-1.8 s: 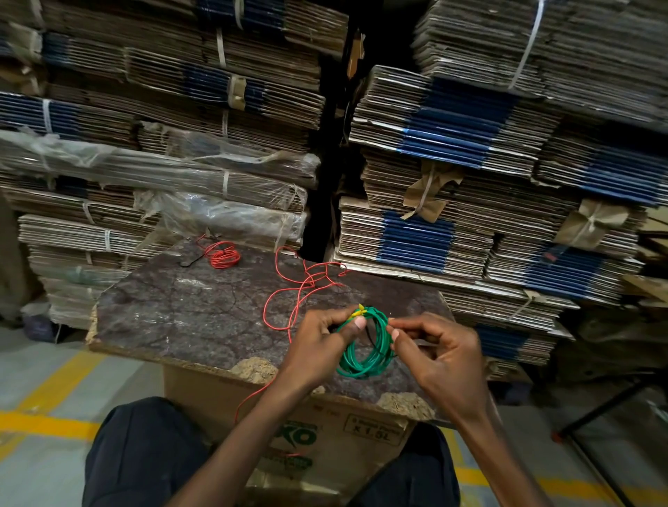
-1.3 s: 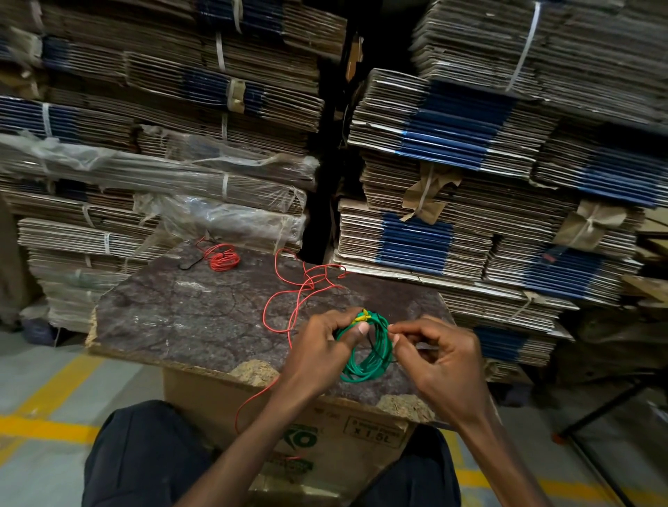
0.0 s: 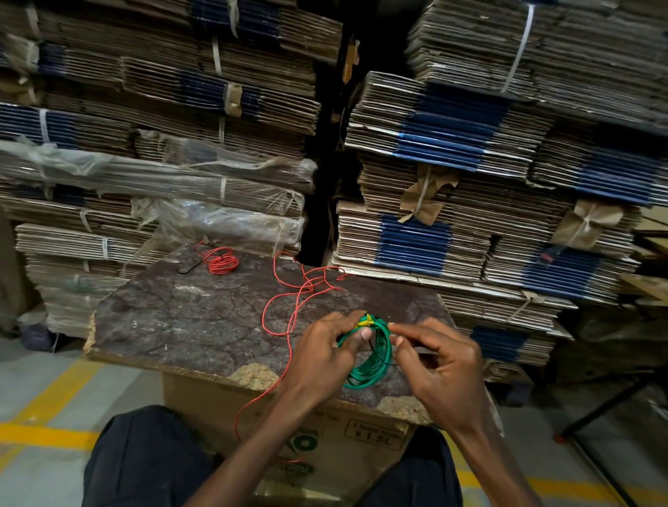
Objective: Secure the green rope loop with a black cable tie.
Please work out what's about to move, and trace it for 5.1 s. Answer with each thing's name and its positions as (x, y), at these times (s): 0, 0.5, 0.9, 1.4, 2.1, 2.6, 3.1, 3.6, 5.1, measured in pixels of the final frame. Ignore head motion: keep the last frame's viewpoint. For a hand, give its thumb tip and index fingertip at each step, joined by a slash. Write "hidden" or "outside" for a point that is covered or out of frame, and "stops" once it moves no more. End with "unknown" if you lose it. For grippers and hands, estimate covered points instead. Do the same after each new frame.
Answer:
black cable tie: (378, 322) (380, 323) hidden hidden (370, 319) (362, 308) stops
left hand: (367, 328)/(371, 310) (372, 330)/(374, 313) (371, 334)/(379, 327) (365, 320)/(371, 329) (357, 313)/(364, 324) (352, 305)/(353, 329) stops
right hand: (399, 338)/(389, 327) (400, 339)/(391, 325) (398, 337)/(393, 319) (387, 332)/(387, 320) stops

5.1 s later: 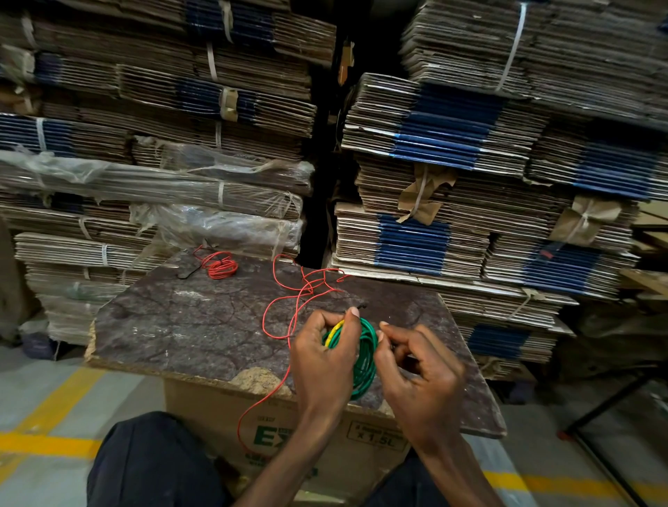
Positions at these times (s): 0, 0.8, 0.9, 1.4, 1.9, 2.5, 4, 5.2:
green rope coil: (364, 359) (366, 363) (368, 364) (373, 366) (374, 371) (373, 372) (335, 314) (315, 303)
black cable tie: (362, 307) (366, 312) (368, 312) (378, 314) (395, 335) (394, 333) (347, 255) (337, 254)
left hand: (352, 309)/(350, 332) (363, 319)/(354, 339) (366, 321)/(358, 339) (374, 324)/(370, 337) (376, 329)/(371, 341) (380, 329)/(368, 347) (333, 307)/(334, 306) (309, 291)/(307, 293)
right hand: (387, 338)/(384, 326) (393, 331)/(389, 318) (395, 329)/(392, 314) (392, 325)/(390, 311) (396, 319)/(385, 311) (397, 305)/(390, 308) (339, 272)/(346, 271) (335, 259)/(338, 262)

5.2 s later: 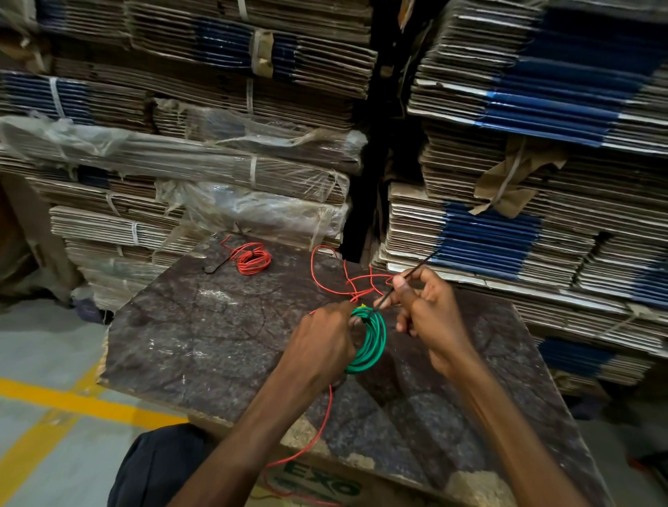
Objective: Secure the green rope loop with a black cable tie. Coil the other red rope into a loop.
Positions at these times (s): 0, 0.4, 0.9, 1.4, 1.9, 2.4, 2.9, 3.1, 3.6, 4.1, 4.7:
green rope coil: (366, 340) (372, 340) (375, 345) (367, 339) (319, 310) (256, 290) (233, 296) stops
black cable tie: (403, 279) (408, 290) (418, 290) (412, 291) (331, 257) (255, 225) (228, 262) stops
long red rope: (350, 292) (350, 292) (350, 292) (350, 292) (350, 292) (350, 292) (350, 292) (350, 292) (350, 292) (350, 292) (342, 313)
left hand: (358, 317)/(355, 317) (367, 315)/(363, 313) (368, 323)/(365, 318) (364, 316)/(358, 305) (311, 290)/(316, 298) (249, 275)/(254, 271) (228, 307)/(220, 276) (226, 303)/(218, 274) (244, 314)/(230, 278) (299, 382)/(282, 334) (314, 402)/(310, 364)
right hand: (395, 277)/(399, 281) (385, 298)/(389, 298) (399, 290)/(401, 293) (392, 290)/(396, 295) (327, 300)/(330, 289) (269, 281)/(271, 272) (247, 297)/(247, 284) (240, 294)/(240, 282) (299, 277)/(303, 265) (338, 380)/(348, 382) (342, 397)/(361, 410)

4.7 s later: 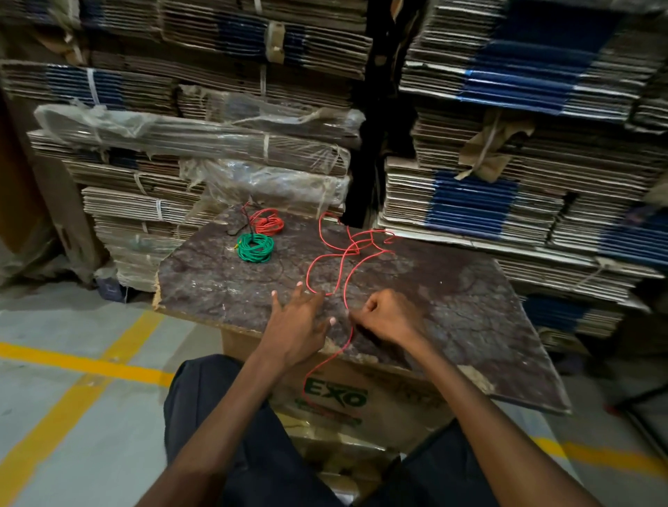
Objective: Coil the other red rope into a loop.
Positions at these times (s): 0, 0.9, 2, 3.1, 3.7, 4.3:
long red rope: (347, 270) (401, 279) (410, 254) (453, 261) (453, 274) (462, 288)
left hand: (329, 317)/(324, 292) (389, 302)/(393, 301) (401, 275)/(403, 274) (447, 258)/(441, 281) (448, 269)/(441, 302) (436, 306)/(420, 321)
right hand: (350, 316)/(366, 326) (467, 263)/(465, 268) (435, 294)/(433, 289) (517, 265)/(479, 284) (557, 237)/(541, 255) (513, 214)/(484, 215)

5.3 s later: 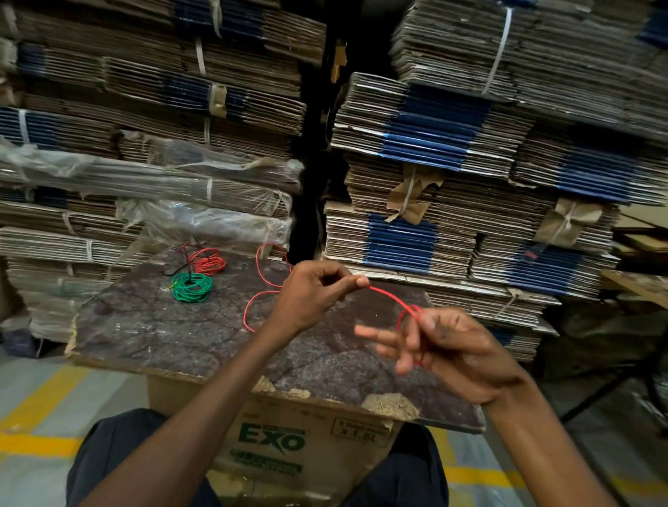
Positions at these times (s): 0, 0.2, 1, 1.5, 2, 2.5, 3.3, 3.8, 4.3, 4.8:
long red rope: (395, 299) (408, 280) (389, 313) (381, 327) (402, 283) (391, 307) (380, 329) (410, 284) (394, 289) (394, 288)
left hand: (369, 277)/(356, 288) (365, 290)/(359, 311) (339, 321)/(320, 319) (318, 274)/(309, 287) (349, 308)/(350, 324) (362, 338)/(349, 364) (345, 298)/(338, 301) (345, 303)/(340, 326) (346, 335)/(322, 352) (318, 297)/(312, 313)
right hand: (412, 319)/(399, 346) (436, 277)/(424, 287) (402, 287)/(389, 298) (392, 336)/(387, 359) (425, 268)/(414, 279) (408, 253)/(391, 264) (386, 326)/(376, 351) (438, 262)/(429, 270) (413, 235)/(392, 242) (378, 305)/(376, 312)

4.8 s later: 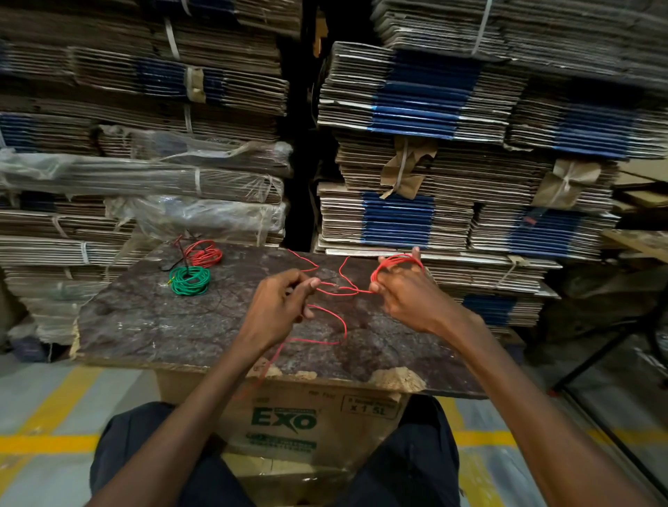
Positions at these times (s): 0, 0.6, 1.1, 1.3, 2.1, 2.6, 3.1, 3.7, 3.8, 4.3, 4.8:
long red rope: (392, 263) (395, 281) (411, 225) (396, 253) (381, 287) (424, 238) (435, 232) (380, 317) (399, 304) (408, 244) (407, 228)
left hand: (316, 279)/(312, 295) (321, 274)/(324, 264) (339, 305)/(335, 316) (337, 312)/(333, 316) (307, 258)/(306, 256) (345, 309)/(357, 286) (338, 312)/(340, 304) (338, 266)/(337, 259) (343, 269)/(344, 257) (344, 288)/(347, 298) (338, 320)/(338, 317)
right hand: (378, 282)/(376, 289) (407, 272)/(407, 292) (433, 198)/(449, 192) (417, 198)/(399, 205) (383, 286)/(382, 310) (460, 213)/(472, 210) (416, 235)/(401, 248) (383, 315)/(377, 344) (400, 301)/(396, 328) (451, 215)/(447, 223) (385, 232)/(375, 248)

